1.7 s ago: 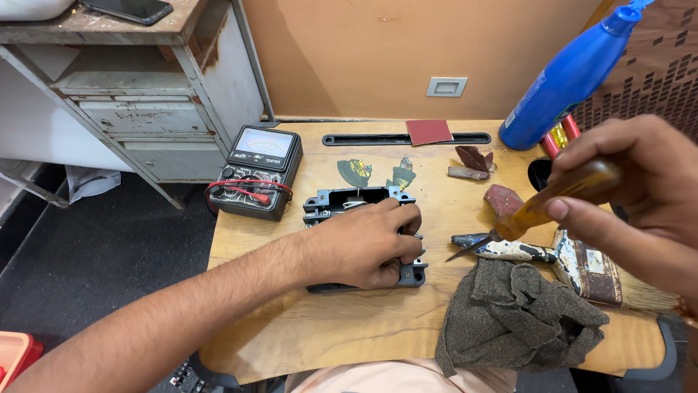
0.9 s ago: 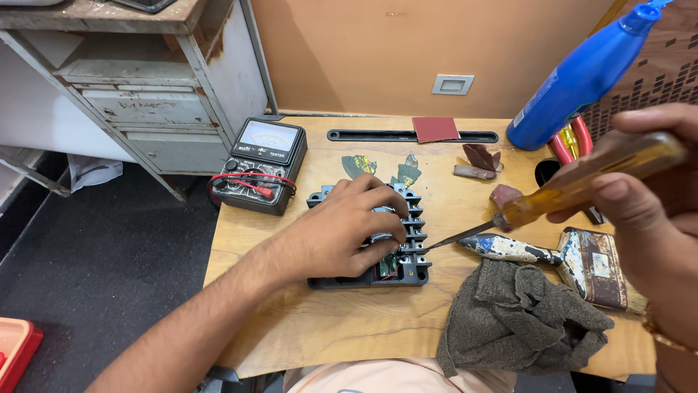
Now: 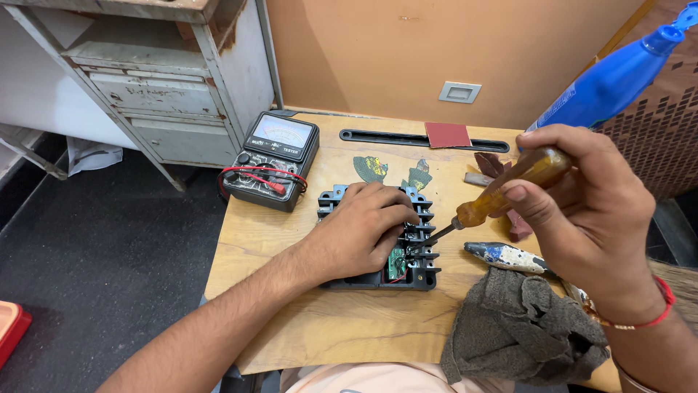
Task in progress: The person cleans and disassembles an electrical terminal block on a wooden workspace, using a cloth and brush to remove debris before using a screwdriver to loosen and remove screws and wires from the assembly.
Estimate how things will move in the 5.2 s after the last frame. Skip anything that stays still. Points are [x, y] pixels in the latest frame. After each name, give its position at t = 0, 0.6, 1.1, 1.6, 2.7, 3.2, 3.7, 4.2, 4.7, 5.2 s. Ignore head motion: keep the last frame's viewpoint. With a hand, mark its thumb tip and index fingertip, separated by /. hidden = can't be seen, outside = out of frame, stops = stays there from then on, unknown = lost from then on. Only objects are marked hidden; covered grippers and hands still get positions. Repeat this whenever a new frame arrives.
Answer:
amber-handled screwdriver: [493, 200] [486, 195] [432, 209] [452, 217] [453, 203] [451, 205] [458, 196] [464, 191] [471, 193] [454, 191]
left hand: [395, 234]/[411, 226] [393, 238]/[410, 229] [390, 256]/[412, 227] [403, 250]/[417, 225] [436, 248]/[428, 237] [435, 254]/[434, 243] [437, 253]/[431, 243] [433, 247]/[432, 236] [435, 251]/[431, 239] [436, 251]/[426, 239]
right hand: [513, 184]/[528, 140] [496, 185]/[511, 136] [445, 137]/[441, 157] [429, 178]/[454, 202] [456, 190]/[469, 157] [448, 221]/[432, 172] [463, 217]/[440, 164] [480, 207]/[452, 166] [443, 219]/[429, 151] [450, 201]/[452, 153]

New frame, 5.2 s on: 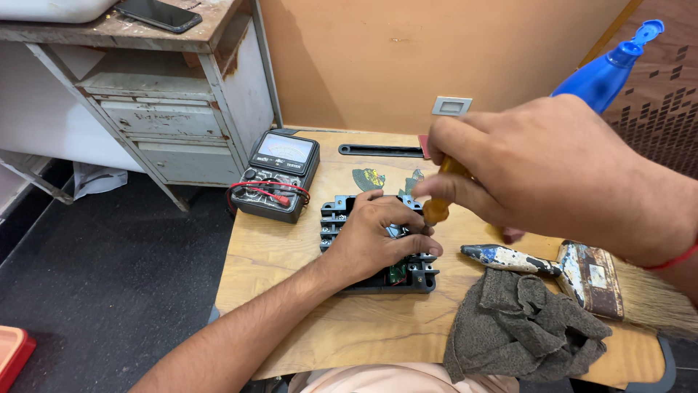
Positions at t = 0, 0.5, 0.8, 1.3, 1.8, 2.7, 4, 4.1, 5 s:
amber-handled screwdriver: [443, 194] [440, 185] [442, 191] [458, 194] [452, 184] [443, 184] [446, 189] [445, 188] [439, 194]
left hand: [432, 252]/[423, 242] [432, 245]/[431, 240] [431, 244]/[430, 237] [431, 248]/[431, 239] [429, 230]/[429, 223] [431, 230]/[426, 220] [429, 234]/[425, 226] [428, 231]/[428, 220] [434, 239]/[428, 227]
right hand: [440, 203]/[440, 161] [461, 195]/[426, 163] [456, 198]/[431, 163] [455, 200]/[432, 156] [434, 196]/[439, 165] [436, 138]/[430, 151] [497, 215]/[433, 156] [492, 204]/[443, 163] [451, 206]/[440, 171]

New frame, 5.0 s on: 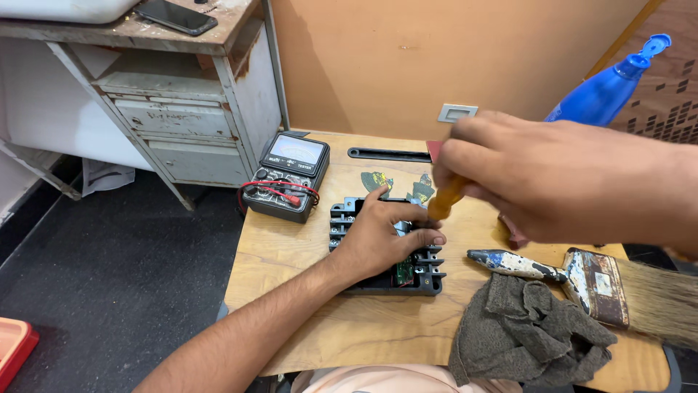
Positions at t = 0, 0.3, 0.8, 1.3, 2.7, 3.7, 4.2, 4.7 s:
amber-handled screwdriver: [447, 196] [448, 192] [451, 189] [453, 181] [447, 185] [458, 171] [465, 172] [464, 192]
right hand: [460, 208]/[448, 174] [455, 195]/[454, 165] [446, 189]/[434, 165] [457, 180]/[437, 158] [447, 190]/[460, 159] [460, 188]/[443, 152] [439, 184]/[450, 143] [436, 205]/[440, 174]

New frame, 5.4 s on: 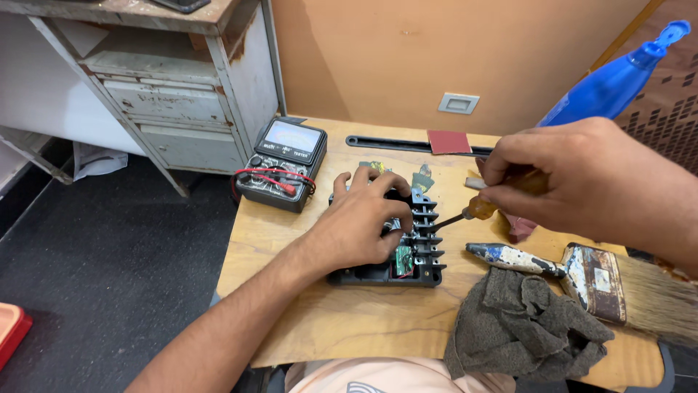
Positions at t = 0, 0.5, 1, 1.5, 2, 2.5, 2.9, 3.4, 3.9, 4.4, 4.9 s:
amber-handled screwdriver: [491, 201] [502, 212] [505, 230] [500, 242] [498, 244] [499, 246] [500, 249] [503, 252] [506, 253] [569, 227] [560, 182]
small metal terminal screw: hidden hidden hidden hidden [425, 234] [429, 238] [440, 239] [447, 241] hidden hidden hidden
left hand: [398, 239]/[404, 234] [408, 245]/[402, 236] [409, 242]/[403, 232] [409, 242]/[412, 234] [415, 245]/[419, 236] [417, 245]/[412, 243] [430, 250]/[420, 247] [438, 253]/[425, 253] [444, 238]/[435, 233] [400, 212]/[406, 201] [398, 233]/[404, 192]
right hand: [480, 203]/[497, 188] [502, 209]/[507, 188] [535, 225]/[522, 214] [530, 240]/[525, 230] [512, 251]/[505, 237] [512, 256]/[510, 236] [511, 261]/[512, 240] [511, 262]/[514, 241] [517, 263]/[518, 246] [577, 239]/[565, 209] [605, 139]/[604, 153]

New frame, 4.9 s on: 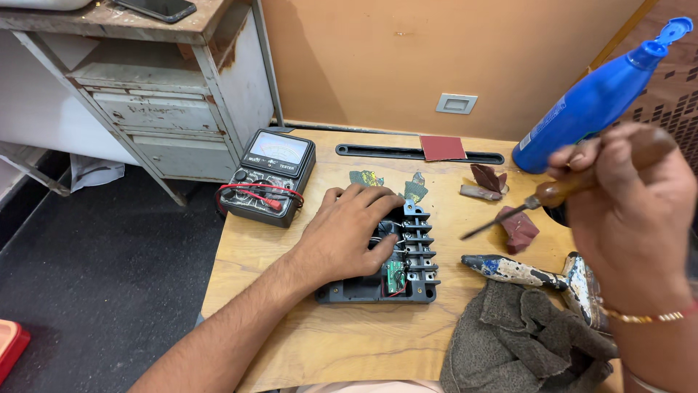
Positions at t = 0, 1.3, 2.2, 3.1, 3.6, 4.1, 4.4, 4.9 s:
amber-handled screwdriver: [562, 190] [460, 164] [428, 185] [451, 183] [448, 184] [450, 183] [470, 175] [450, 166]
left hand: [392, 243]/[398, 200] [392, 244]/[400, 210] [398, 241]/[406, 210] [438, 229]/[429, 213] [439, 229]/[431, 219] [438, 228]/[434, 220] [438, 229]/[434, 219] [435, 232]/[427, 220]
right hand: [611, 145]/[609, 159] [454, 107]/[460, 148] [429, 148]/[436, 186] [470, 170]/[487, 144] [462, 167]/[463, 145] [480, 169]/[462, 151] [470, 186]/[439, 134] [441, 192]/[442, 125]

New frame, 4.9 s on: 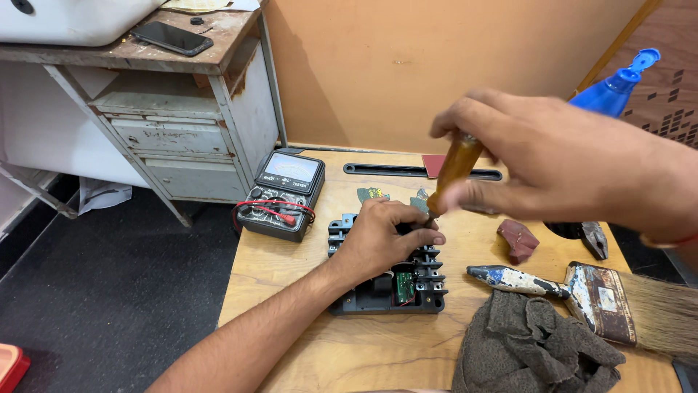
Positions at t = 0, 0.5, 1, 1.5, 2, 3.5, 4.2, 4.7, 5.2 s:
amber-handled screwdriver: [454, 177] [447, 192] [443, 191] [445, 177] [447, 177] [452, 199] [479, 180] [553, 226] [558, 248]
left hand: [441, 239]/[432, 228] [442, 241]/[432, 232] [440, 238]/[436, 227] [439, 236]/[440, 225] [438, 237]/[431, 228] [405, 257]/[405, 246] [408, 249]/[416, 230] [408, 257]/[432, 248] [414, 254]/[425, 245]
right hand: [446, 200]/[445, 141] [459, 181]/[464, 161] [453, 174]/[445, 161] [449, 181]/[422, 153] [439, 202]/[437, 160] [446, 207]/[438, 182] [495, 186]/[488, 164] [582, 224]/[580, 205] [602, 248]/[603, 227]

